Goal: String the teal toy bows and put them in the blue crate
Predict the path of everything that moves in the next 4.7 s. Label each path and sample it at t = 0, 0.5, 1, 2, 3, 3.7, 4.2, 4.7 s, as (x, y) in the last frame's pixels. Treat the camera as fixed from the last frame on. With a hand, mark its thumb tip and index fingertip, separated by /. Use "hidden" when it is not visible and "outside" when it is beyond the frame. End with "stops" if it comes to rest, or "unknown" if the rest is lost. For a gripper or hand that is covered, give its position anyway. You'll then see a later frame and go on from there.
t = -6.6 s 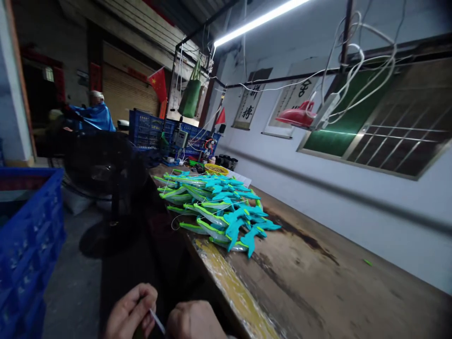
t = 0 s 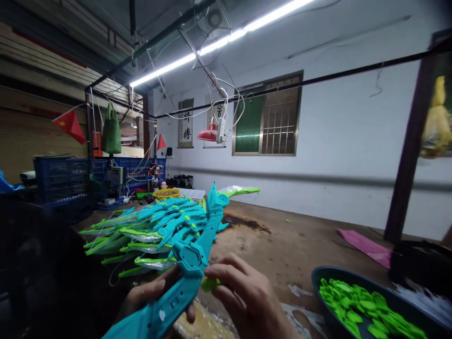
teal and green toy bow: (188, 268) (172, 293) (166, 306) (174, 328) (175, 334) outside (201, 315) (197, 279)
small green plastic cap: (210, 282) (184, 264) (178, 301) (181, 333) (181, 336) outside hidden hidden
right hand: (216, 286)/(202, 279) (189, 268)/(177, 262) (178, 304)/(180, 298) (176, 332)/(187, 313) outside/(183, 312) outside (352, 312)/(357, 312) unknown

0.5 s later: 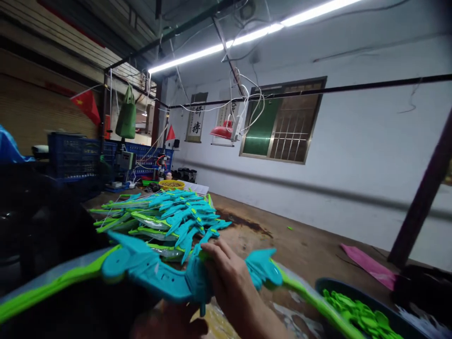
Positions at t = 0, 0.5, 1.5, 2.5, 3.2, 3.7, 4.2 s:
teal and green toy bow: (194, 281) (184, 292) (191, 314) (193, 319) outside (213, 305) (210, 270)
small green plastic cap: (205, 255) (196, 289) (199, 319) (199, 322) outside hidden hidden
right hand: (210, 259)/(198, 252) (197, 292)/(197, 286) (196, 317)/(203, 301) (195, 324)/(201, 299) outside/(226, 331) (352, 324)/(357, 325) unknown

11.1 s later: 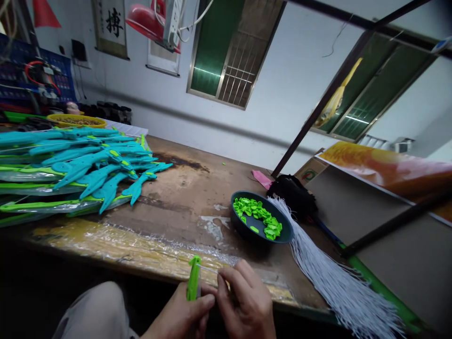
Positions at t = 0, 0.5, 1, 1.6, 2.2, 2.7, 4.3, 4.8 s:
teal and green toy bow: (194, 281) (198, 283) (198, 283) (199, 283) (200, 283) (200, 283) outside outside
white bow string: (210, 269) (207, 273) (208, 275) (208, 275) (209, 275) (211, 272) outside outside
left hand: (215, 296)/(221, 302) (226, 291)/(211, 315) (224, 293)/(213, 314) (224, 296)/(212, 313) (221, 296)/(211, 313) (222, 295)/(212, 313) (154, 261)/(150, 275) unknown
right hand: (224, 278)/(218, 284) (223, 283)/(216, 293) (223, 284)/(219, 302) (222, 284)/(217, 297) (221, 281)/(218, 295) (222, 277)/(218, 291) (217, 292)/(223, 301) unknown

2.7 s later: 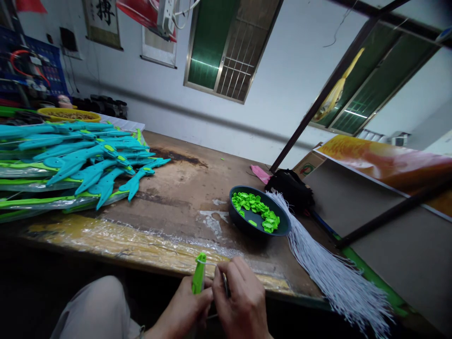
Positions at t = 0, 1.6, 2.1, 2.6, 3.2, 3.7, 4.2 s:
teal and green toy bow: (199, 275) outside outside hidden hidden hidden hidden
white bow string: (210, 265) (217, 333) outside hidden hidden hidden hidden
left hand: (221, 286)/(211, 303) (152, 255)/(148, 269) unknown
right hand: (221, 269)/(217, 283) (216, 283)/(222, 291) unknown

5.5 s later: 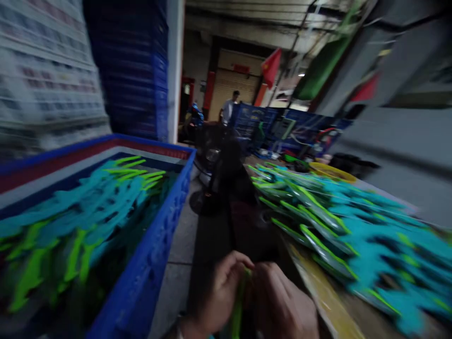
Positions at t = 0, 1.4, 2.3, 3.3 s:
teal and green toy bow: (239, 309) outside outside outside
white bow string: hidden (280, 321) (276, 326) (275, 306)
left hand: (244, 262)/(252, 272) (271, 288)/(264, 298) (263, 286)/(260, 299) (270, 292)/(266, 304)

